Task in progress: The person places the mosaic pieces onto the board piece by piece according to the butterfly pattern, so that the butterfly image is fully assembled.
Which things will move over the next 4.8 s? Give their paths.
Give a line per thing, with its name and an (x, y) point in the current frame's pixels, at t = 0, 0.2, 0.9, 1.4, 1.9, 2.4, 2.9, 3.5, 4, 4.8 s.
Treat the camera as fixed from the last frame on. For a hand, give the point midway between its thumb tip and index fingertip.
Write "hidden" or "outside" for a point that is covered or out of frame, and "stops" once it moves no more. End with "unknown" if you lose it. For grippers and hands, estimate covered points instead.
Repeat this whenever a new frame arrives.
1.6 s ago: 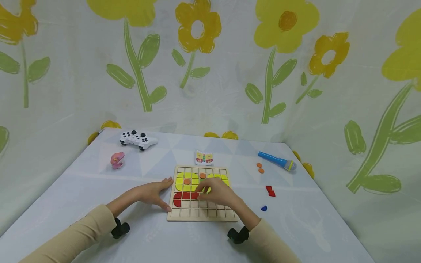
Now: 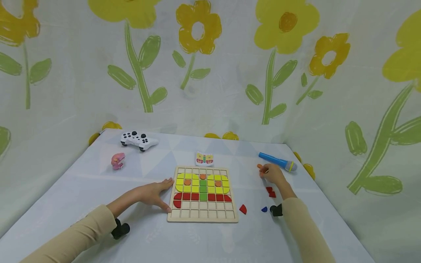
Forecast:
orange round mosaic piece: (262, 171) (262, 172) (239, 178) (209, 186) (187, 201) stops
right hand: (260, 175) (259, 176) (238, 178) (206, 185) (184, 201) (186, 204) (224, 188) (258, 173) (259, 169) (258, 172)

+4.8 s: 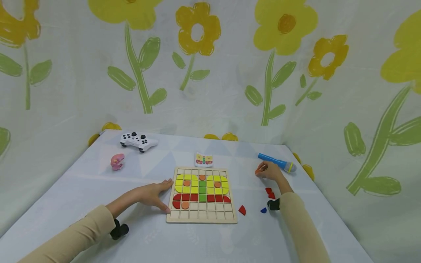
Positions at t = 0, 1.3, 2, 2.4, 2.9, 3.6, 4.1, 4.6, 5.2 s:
orange round mosaic piece: (258, 172) (213, 186) (196, 196) (222, 195) (239, 199) stops
red quarter-circle mosaic piece: (242, 210) (242, 210) (242, 210) (242, 210) (242, 210) (242, 210) (238, 207) (211, 200) (194, 203)
right hand: (257, 173) (210, 186) (195, 198) (218, 196) (237, 198) (240, 211) (236, 208) (209, 202) (192, 204)

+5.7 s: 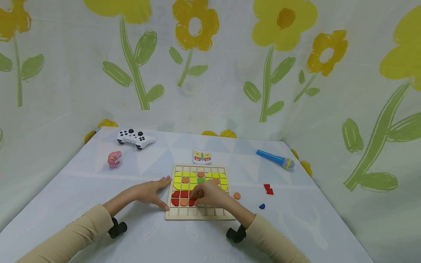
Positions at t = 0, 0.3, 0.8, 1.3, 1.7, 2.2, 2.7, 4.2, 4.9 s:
blue semicircle mosaic piece: (262, 206) (262, 206) (262, 206) (262, 206) (261, 206) (241, 201) (210, 201) (201, 200) (201, 200)
right hand: (190, 203) (196, 202) (222, 199) (256, 207) (259, 208) (239, 204) (207, 204) (222, 194) (263, 187)

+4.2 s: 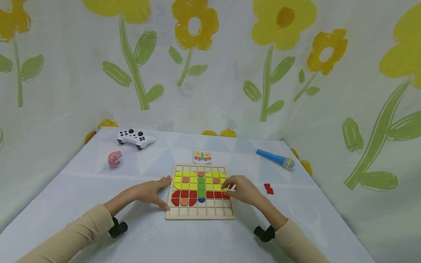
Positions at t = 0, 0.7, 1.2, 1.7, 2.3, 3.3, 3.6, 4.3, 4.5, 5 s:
orange round mosaic piece: (237, 195) (237, 195) (237, 195) (237, 195) hidden (237, 195) (239, 196) (226, 194) (221, 200) (219, 202)
red quarter-circle mosaic piece: (267, 186) (267, 185) (267, 186) (248, 187) (213, 200) stops
right hand: (222, 193) (263, 187) (265, 188) (248, 187) (212, 200) (234, 197) (238, 198) (224, 195) (217, 200) (216, 204)

